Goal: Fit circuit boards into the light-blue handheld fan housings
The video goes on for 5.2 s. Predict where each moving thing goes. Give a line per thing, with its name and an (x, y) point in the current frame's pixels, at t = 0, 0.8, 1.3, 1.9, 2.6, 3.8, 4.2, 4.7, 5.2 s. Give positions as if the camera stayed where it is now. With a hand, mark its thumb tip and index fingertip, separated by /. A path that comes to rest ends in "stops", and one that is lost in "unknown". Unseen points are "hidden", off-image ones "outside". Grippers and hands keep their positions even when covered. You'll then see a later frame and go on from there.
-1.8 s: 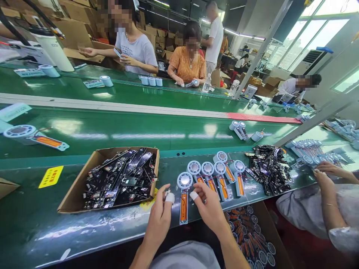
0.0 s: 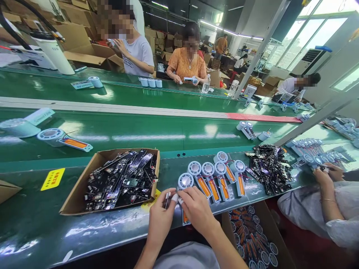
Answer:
light-blue fan housing: (185, 187) (185, 187) (185, 186) (184, 185) (187, 187) (183, 195) (184, 194) (185, 189) (185, 186)
black circuit board: (168, 199) (173, 198) (175, 198) (176, 199) (177, 199) (170, 199) (169, 198) (171, 200) (168, 208)
left hand: (176, 196)/(176, 191) (175, 202)/(175, 212) (174, 203)/(177, 209) (173, 204)/(175, 212) (173, 203)/(175, 212) (170, 203)/(172, 198) (172, 201)/(175, 198) (173, 200)/(174, 198) (172, 207)/(176, 196)
right hand: (183, 198)/(176, 196) (184, 197)/(178, 201) (183, 198)/(180, 204) (182, 199)/(181, 205) (185, 196)/(180, 199) (182, 192)/(176, 189) (182, 196)/(175, 199) (183, 195)/(176, 196) (180, 195)/(177, 200)

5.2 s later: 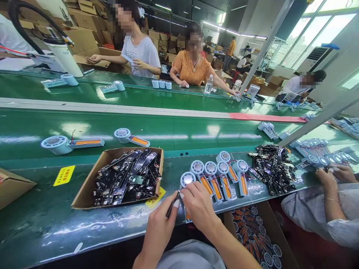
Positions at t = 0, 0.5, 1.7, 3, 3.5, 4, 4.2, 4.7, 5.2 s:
light-blue fan housing: (188, 185) (188, 186) (188, 186) (188, 188) (188, 194) (188, 194) (188, 195) (188, 196) (189, 191)
black circuit board: (172, 205) (173, 200) (174, 198) (170, 201) stops
right hand: (183, 193)/(180, 198) (186, 192)/(182, 194) (184, 196)/(180, 196) (184, 202)/(181, 196) unknown

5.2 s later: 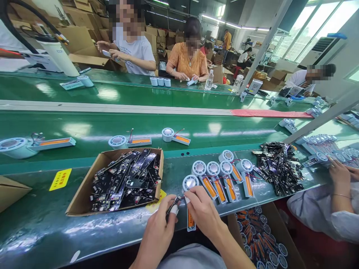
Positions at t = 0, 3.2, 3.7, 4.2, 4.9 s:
light-blue fan housing: (191, 193) hidden (183, 194) (181, 190) (177, 189)
black circuit board: (173, 205) (185, 211) (193, 210) (191, 202) (182, 216)
right hand: (191, 198)/(181, 197) (187, 222)/(192, 220) (188, 194)/(193, 213) (194, 210)/(188, 192) (181, 228)/(181, 194)

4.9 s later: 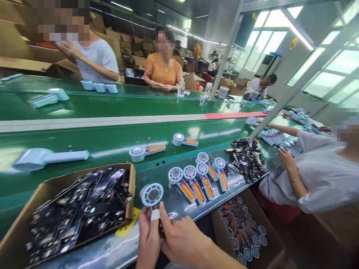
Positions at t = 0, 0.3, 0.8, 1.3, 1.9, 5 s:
light-blue fan housing: (155, 201) (154, 201) (162, 197) (158, 199) (155, 202) hidden
black circuit board: (161, 228) (159, 219) (166, 214) (163, 214) (160, 219) hidden
right hand: (162, 241)/(159, 205) (155, 238)/(160, 198) (160, 232)/(165, 196) (158, 232)/(161, 200) (161, 236)/(159, 201) (229, 155)/(228, 148)

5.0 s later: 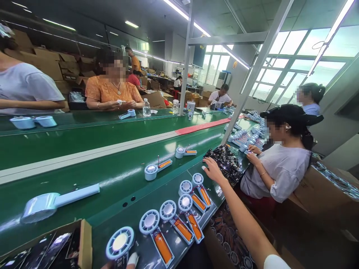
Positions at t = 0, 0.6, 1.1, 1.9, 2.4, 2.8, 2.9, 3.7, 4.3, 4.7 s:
light-blue fan housing: hidden hidden hidden (120, 255) (121, 255) (120, 259) (121, 259) (114, 265) stops
light-blue fan housing: (185, 152) (194, 156) (200, 166) (208, 175) stops
light-blue fan housing: (157, 169) (157, 169) (157, 169) (143, 191) (145, 191) (149, 190) stops
right hand: (204, 166)/(202, 159) (196, 160)/(197, 157) (196, 163)/(194, 160) (142, 193)/(150, 188) (147, 195)/(146, 176) (159, 226)/(154, 204) (166, 239)/(161, 216) (166, 243)/(153, 242) (169, 245)/(154, 245) (174, 233)/(162, 229)

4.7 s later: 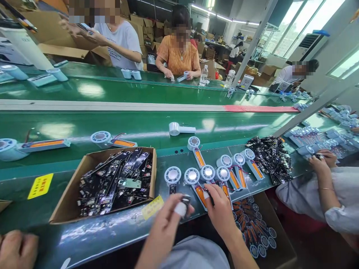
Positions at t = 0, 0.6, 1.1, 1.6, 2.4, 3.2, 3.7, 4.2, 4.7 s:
light-blue fan housing: (197, 187) (194, 188) (192, 194) (194, 192) (192, 191) (194, 196) stops
black circuit board: (185, 202) (187, 207) (176, 204) (178, 205) (184, 202) (186, 204) (182, 206) (180, 203) (183, 201)
left hand: (179, 203)/(182, 201) (188, 206)/(192, 200) (186, 196)/(186, 200) (184, 206)/(183, 203) (183, 207)/(188, 207) (185, 208)/(190, 203) (184, 209)/(188, 206) (180, 209)/(180, 200) (184, 204)/(182, 194)
right hand: (209, 194)/(201, 185) (198, 194)/(192, 196) (200, 202)/(190, 192) (193, 199)/(185, 200) (192, 198)/(186, 200) (205, 197)/(196, 192) (206, 196)/(197, 192) (192, 200)/(185, 202) (194, 199)/(185, 199)

